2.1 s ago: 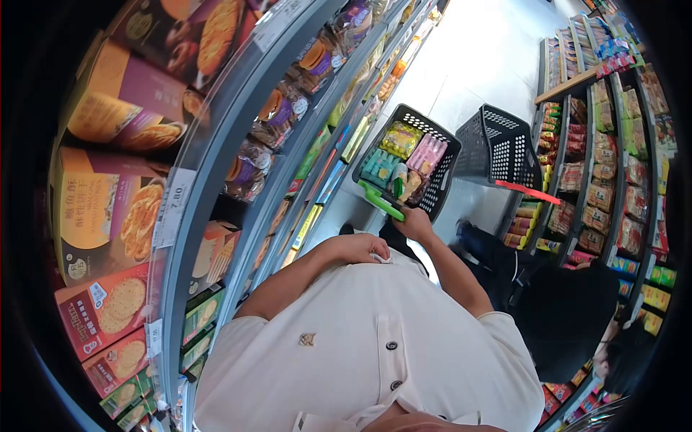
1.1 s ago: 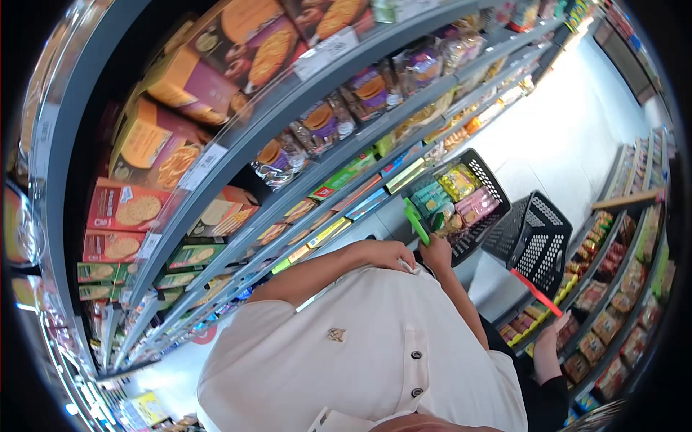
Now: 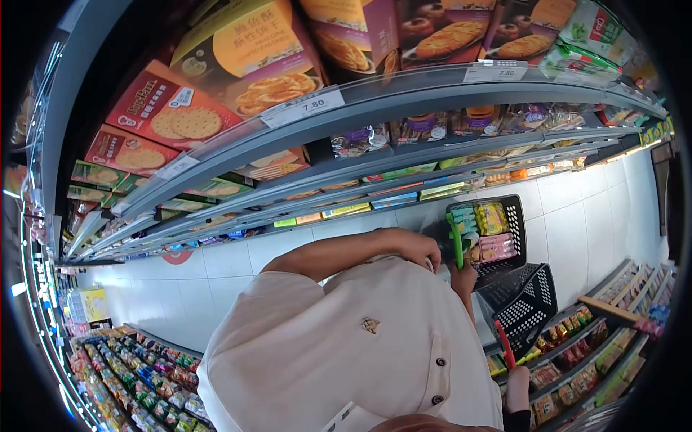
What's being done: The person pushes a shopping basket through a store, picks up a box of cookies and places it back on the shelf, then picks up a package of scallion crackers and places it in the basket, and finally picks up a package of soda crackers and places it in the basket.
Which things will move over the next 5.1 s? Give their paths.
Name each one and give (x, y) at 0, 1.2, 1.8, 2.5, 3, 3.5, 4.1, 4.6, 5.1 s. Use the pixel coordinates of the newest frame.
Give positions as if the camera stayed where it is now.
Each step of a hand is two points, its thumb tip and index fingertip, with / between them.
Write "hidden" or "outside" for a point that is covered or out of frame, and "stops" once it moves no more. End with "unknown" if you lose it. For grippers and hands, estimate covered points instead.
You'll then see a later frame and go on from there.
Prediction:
black shopping basket with green handle: (487, 232) (504, 247) (514, 247) (531, 242) (553, 232) (575, 228) (590, 224) (596, 222) (598, 219)
left hand: (428, 275)/(432, 272) (428, 274)/(434, 276) (444, 287)/(449, 288) (498, 275)/(502, 271) (511, 239)/(508, 239) (541, 238)/(538, 238) (559, 228)/(558, 229) (570, 224)/(571, 223) (573, 221)/(573, 221)
right hand: (456, 261)/(459, 264) (456, 263)/(461, 266) (466, 261)/(470, 264) (487, 255)/(489, 256) (513, 247)/(514, 248) (541, 244)/(543, 245) (566, 236)/(567, 235) (575, 232)/(576, 234) (580, 227)/(580, 229)

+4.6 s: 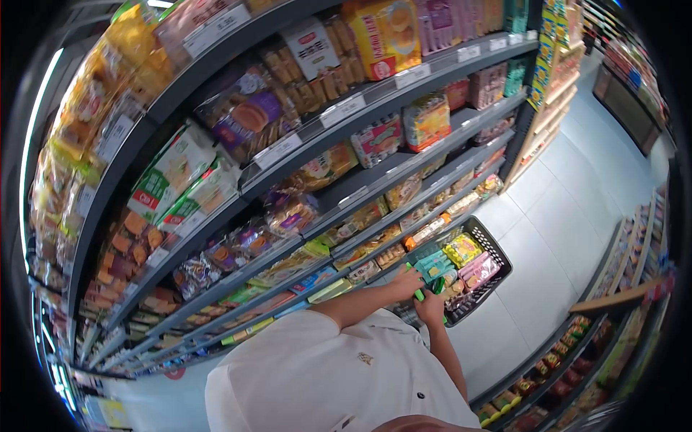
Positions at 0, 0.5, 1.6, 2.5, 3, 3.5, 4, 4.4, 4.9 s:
black shopping basket with green handle: (461, 269) (464, 262) (474, 252) (477, 239) (492, 235) (500, 237) (476, 245) (460, 249) (449, 261)
left hand: (414, 291)/(419, 289) (422, 284)/(425, 283) (432, 270)/(432, 272) (437, 268)/(439, 268) (451, 259)/(452, 260) (452, 259)/(452, 261) (426, 280)/(431, 279) (423, 288)/(421, 288) (418, 299)/(425, 289)
right hand: (415, 299)/(423, 299) (424, 290)/(431, 290) (431, 278)/(439, 279) (436, 277)/(445, 280) (451, 269)/(457, 270) (452, 267)/(459, 270) (429, 288)/(435, 290) (423, 292)/(430, 297) (420, 304)/(430, 303)

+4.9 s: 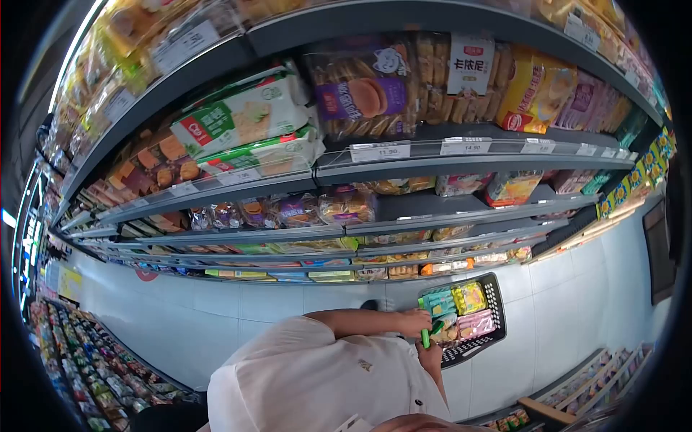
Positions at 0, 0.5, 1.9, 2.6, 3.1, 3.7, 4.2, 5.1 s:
black shopping basket with green handle: (462, 318) (444, 331) stops
green and white Garden cracker package: (240, 111) (240, 111) (243, 126) (409, 242) (452, 295) (447, 291) (445, 288) (445, 282)
left hand: (417, 337)/(428, 331) (371, 269)/(377, 247) (195, 171)/(177, 163) (339, 236)/(337, 189) (408, 253)/(419, 246) (403, 244)/(412, 243) stops
right hand: (417, 342)/(424, 344) (420, 265)/(426, 251) (285, 138)/(291, 116) (465, 273)/(478, 255) (495, 332)/(490, 314) (493, 324)/(486, 308) (490, 320)/(484, 304) (488, 314)/(481, 298)

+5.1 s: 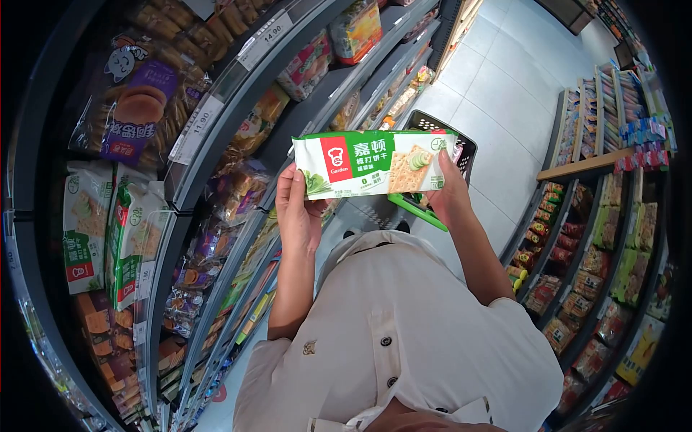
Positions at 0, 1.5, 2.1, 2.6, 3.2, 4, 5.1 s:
green and white Garden cracker package: (374, 164) (374, 164) (374, 168) (369, 171) (364, 172) (360, 175) (344, 189)
left hand: (295, 172)/(303, 163) (296, 171)/(305, 163) (297, 175)/(305, 166) (297, 182)/(301, 171) (292, 183)/(296, 173) (289, 188)/(292, 183) (263, 199)/(284, 179)
right hand: (443, 151)/(423, 143) (437, 151)/(419, 145) (435, 155)/(419, 149) (429, 159)/(416, 153) (422, 163)/(412, 154) (417, 166)/(409, 157) (390, 213)/(398, 174)

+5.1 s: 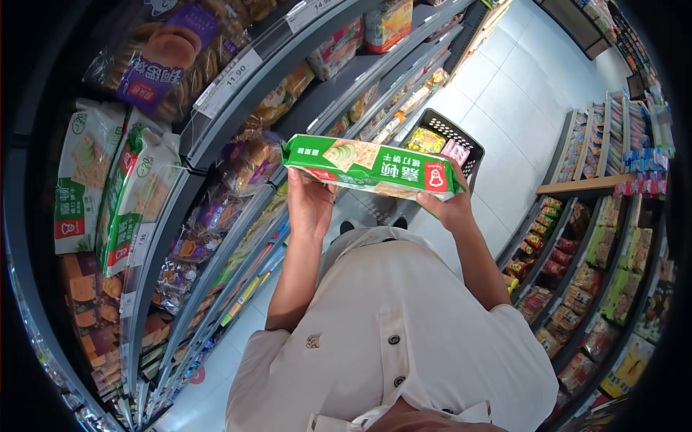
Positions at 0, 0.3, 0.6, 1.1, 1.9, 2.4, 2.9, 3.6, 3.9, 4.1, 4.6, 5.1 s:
black shopping basket with green handle: (440, 158) (440, 158) (440, 158) (440, 158) (440, 158) (462, 145) (464, 143) (478, 141) (487, 138) (493, 133) (502, 115) (513, 98)
green and white Garden cracker package: (373, 167) (380, 162) (378, 157) (363, 164) (448, 186) (467, 174) (454, 143) (511, 115) stops
left hand: (286, 167)/(309, 151) (292, 167)/(310, 152) (307, 165)/(315, 153) (325, 167)/(310, 152) (391, 195)/(383, 167) (420, 207)/(426, 194) (416, 201)/(417, 201) (418, 189)/(418, 188) (427, 173)/(424, 172) (434, 160)/(433, 160) (456, 138)/(455, 138) (478, 122)/(476, 123)
right hand: (415, 197)/(427, 159) (424, 181)/(428, 157) (433, 168)/(429, 156) (420, 170)/(401, 171) (469, 203)/(469, 201) (466, 190)/(472, 196) (425, 175)/(423, 179) (431, 203)/(435, 202) (440, 186)/(442, 187) (446, 174)/(449, 175) (467, 150)/(470, 152) (487, 135)/(488, 137)

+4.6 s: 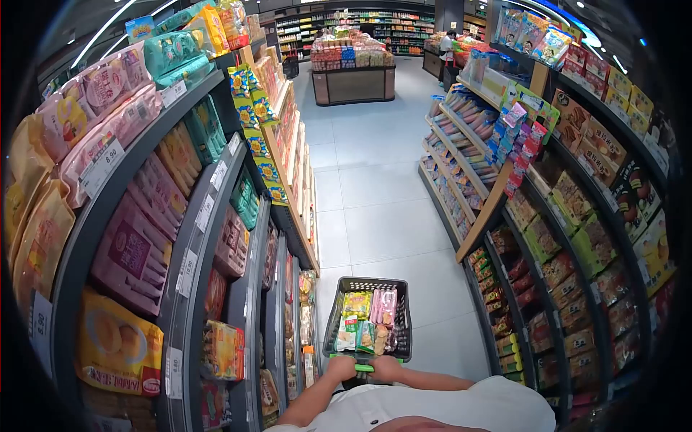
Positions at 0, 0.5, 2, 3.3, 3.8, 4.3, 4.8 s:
black shopping basket with green handle: (369, 319) (366, 290) (373, 232) (366, 174) (369, 159) (367, 141) (362, 129)
left hand: (353, 370)/(353, 367) (358, 339)/(357, 339) (363, 271)/(362, 272) (368, 205)/(367, 205) (365, 191)/(364, 192) (369, 164)/(368, 166) (363, 144)/(362, 146)
right hand: (369, 374)/(373, 368) (373, 342)/(376, 339) (372, 267)/(375, 268) (371, 202)/(377, 205) (371, 188)/(372, 190) (375, 163)/(376, 165) (366, 144)/(370, 147)

